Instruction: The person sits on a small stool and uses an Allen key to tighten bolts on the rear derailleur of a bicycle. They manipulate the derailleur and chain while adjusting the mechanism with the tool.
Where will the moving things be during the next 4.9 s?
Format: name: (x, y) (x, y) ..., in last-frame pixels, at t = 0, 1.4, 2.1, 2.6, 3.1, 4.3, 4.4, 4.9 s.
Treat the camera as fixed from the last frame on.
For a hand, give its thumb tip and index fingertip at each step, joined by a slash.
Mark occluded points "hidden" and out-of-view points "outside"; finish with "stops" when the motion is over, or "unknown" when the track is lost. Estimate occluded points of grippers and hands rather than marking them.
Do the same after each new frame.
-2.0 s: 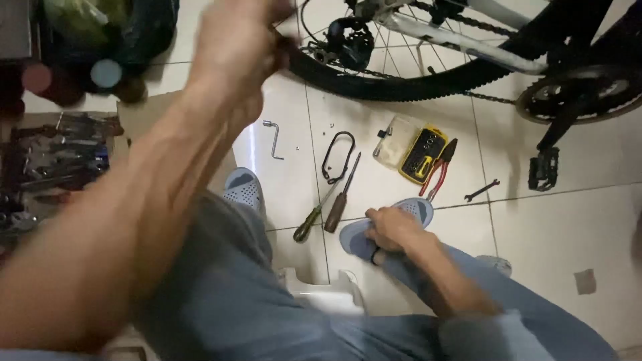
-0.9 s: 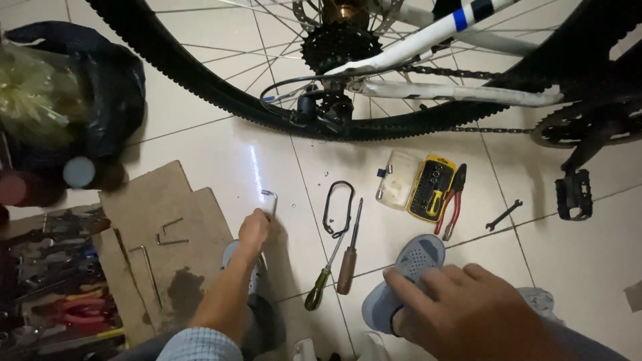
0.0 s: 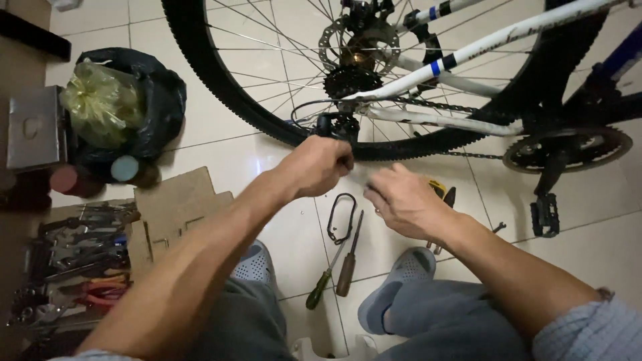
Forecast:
Z-shaped silver hex wrench: (359, 178) (363, 143) (365, 140) (366, 137) (384, 163) (446, 205) (449, 221) (404, 212)
small silver socket: hidden (382, 166) (386, 161) (389, 154) hidden hidden hidden hidden
left hand: (346, 166)/(350, 165) (343, 130)/(339, 127) (342, 127)/(338, 125) (347, 128)/(344, 126) (404, 189)/(389, 191) (429, 193)/(421, 225) (435, 196)/(417, 219) (405, 193)/(399, 185)
right hand: (366, 197)/(376, 196) (372, 144)/(371, 157) (378, 142)/(374, 150) (380, 135)/(372, 131) (394, 163)/(386, 152) (442, 202)/(433, 216) (439, 200)/(441, 216) (409, 208)/(408, 217)

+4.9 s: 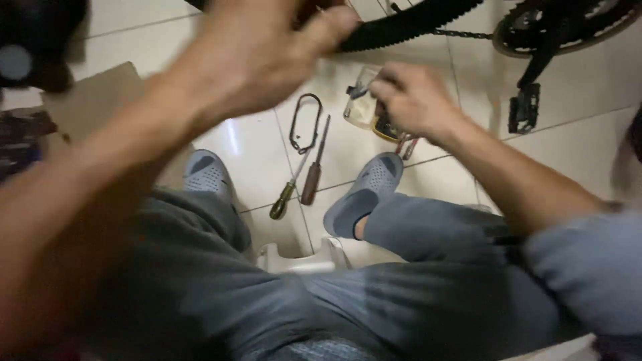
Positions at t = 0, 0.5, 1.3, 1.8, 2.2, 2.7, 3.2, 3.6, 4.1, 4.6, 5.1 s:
Z-shaped silver hex wrench: (365, 91) (353, 174) (339, 149) (305, 149) (317, 158) (334, 169) stops
long L-shaped Allen key: (79, 156) (79, 156) (101, 178) (115, 180) (190, 112) (275, 47) (293, 44) (291, 42) (290, 39) (288, 38) (286, 34)
small silver socket: hidden (341, 146) hidden hidden hidden (325, 150) stops
left hand: (355, 21)/(350, 20) outside (130, 204)/(116, 203) (123, 193)/(125, 205) (158, 137)/(154, 141) (239, 32)/(226, 35) (297, 13)/(293, 7) (295, 8)/(292, 3) (291, 5)/(290, 2) stops
right hand: (372, 86)/(370, 100) (342, 147)/(350, 159) (337, 141)/(350, 142) (273, 143)/(280, 143) (199, 71)/(209, 71) (330, 81)/(328, 70) (297, 97)/(301, 82) (291, 90)/(293, 80) (286, 89)/(290, 73) (288, 91)/(288, 73) (283, 90)/(287, 74)

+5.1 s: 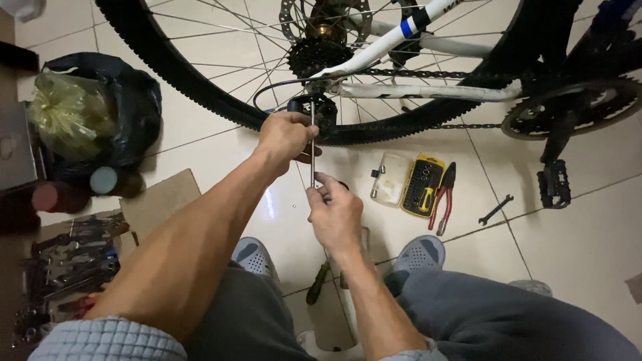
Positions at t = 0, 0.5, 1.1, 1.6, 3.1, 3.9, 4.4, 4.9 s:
Z-shaped silver hex wrench: (365, 246) (365, 246) (365, 246) (368, 235) (363, 229) (348, 211) (331, 176) (341, 125)
long L-shaped Allen key: (313, 143) (314, 156) (382, 224) (417, 229) (414, 224) (372, 228) (378, 232) (378, 232)
small silver socket: (355, 227) (355, 227) (355, 227) (358, 226) (390, 224) stops
left hand: (317, 126)/(314, 121) (321, 137)/(319, 139) (344, 232)/(338, 234) (366, 246)/(363, 250) (354, 232)/(357, 231) (339, 220)/(339, 216) (327, 172)/(330, 180) (318, 120)/(318, 121)
right hand: (312, 191)/(315, 176) (311, 197)/(317, 170) (387, 230)/(381, 212) (417, 220)/(412, 212) (411, 239)/(411, 233) (384, 234)/(386, 232) (342, 192)/(342, 182) (376, 127)/(363, 119)

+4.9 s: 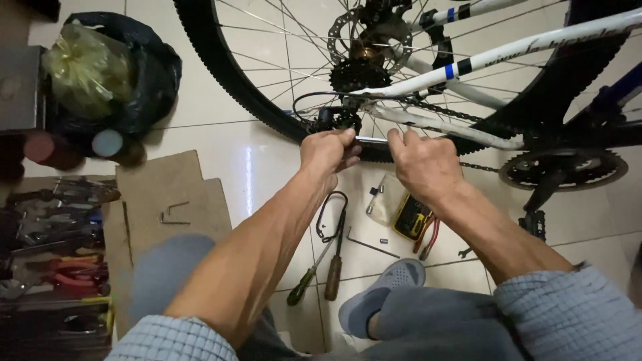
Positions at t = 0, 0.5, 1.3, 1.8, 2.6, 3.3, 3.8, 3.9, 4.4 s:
Z-shaped silver hex wrench: (371, 140) (356, 154) (361, 146) (360, 132) (352, 136) (354, 132) stops
left hand: (350, 131)/(346, 132) (350, 154)/(349, 150) (371, 151)/(361, 145) (362, 135)/(360, 138) (340, 133)/(339, 134) (342, 125)/(343, 123) (342, 121)/(343, 121) (342, 121)/(343, 120) (346, 122)/(353, 134)
right hand: (404, 148)/(393, 139) (365, 154)/(365, 158) (367, 150)/(368, 160) (359, 144)/(369, 151) (364, 148)/(365, 147) (361, 143)/(367, 149) (370, 136)/(372, 147) (370, 136)/(374, 146) (357, 129)/(369, 148)

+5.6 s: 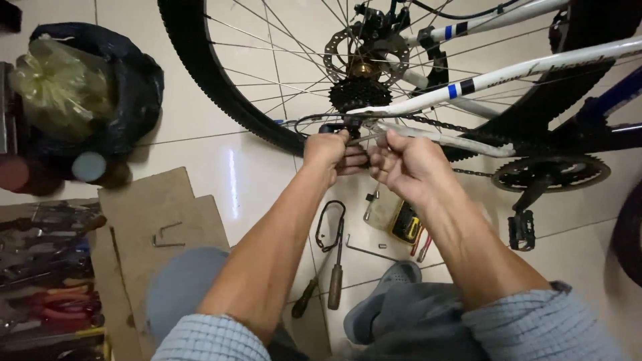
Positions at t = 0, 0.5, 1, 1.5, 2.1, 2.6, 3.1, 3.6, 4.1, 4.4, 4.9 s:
Z-shaped silver hex wrench: (365, 137) (345, 146) (330, 153) (342, 178) (363, 153) (370, 150) (347, 130) (317, 141) (340, 145) (358, 163) (323, 173)
left hand: (350, 128)/(354, 137) (294, 126)/(297, 131) (318, 122)/(308, 119) (339, 151)/(319, 146) (345, 139)/(345, 140) (348, 137)/(347, 137) (346, 142)/(348, 138) (269, 134)/(280, 144) (345, 152)/(339, 143) (359, 158)/(356, 155) (326, 159)/(317, 166)
right hand: (388, 131)/(378, 140) (294, 118)/(283, 129) (316, 163)/(307, 170) (332, 188)/(326, 191) (379, 164)/(373, 172) (388, 158)/(382, 167) (373, 122)/(360, 127) (284, 145)/(279, 152) (308, 189)/(311, 187) (312, 186)/(310, 188) (320, 187)/(313, 192)

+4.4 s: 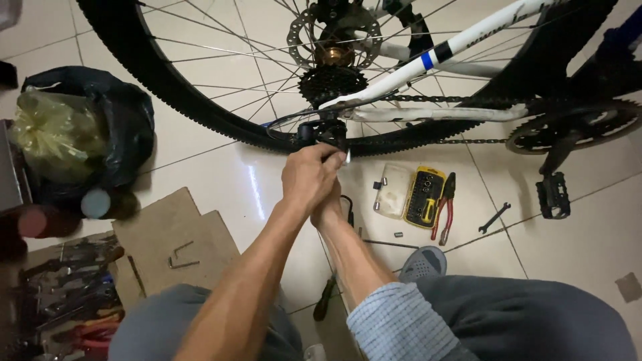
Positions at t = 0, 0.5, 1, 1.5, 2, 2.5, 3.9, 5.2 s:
Z-shaped silver hex wrench: (347, 157) (307, 176) (344, 153) (353, 144) (351, 146) (352, 139) (352, 148) (355, 147)
left hand: (340, 154)/(339, 151) (309, 160)/(303, 168) (318, 142)/(321, 143) (327, 136)/(325, 135) (322, 133)/(323, 132) (324, 131)/(325, 132) (327, 142)/(322, 141) (326, 136)/(324, 133)
right hand: (307, 188)/(306, 190) (304, 192)/(299, 198) (366, 163)/(354, 163) (383, 150)/(374, 157) (381, 149)/(365, 150) (381, 143)/(364, 146) (377, 151)/(371, 154) (378, 148)/(376, 152)

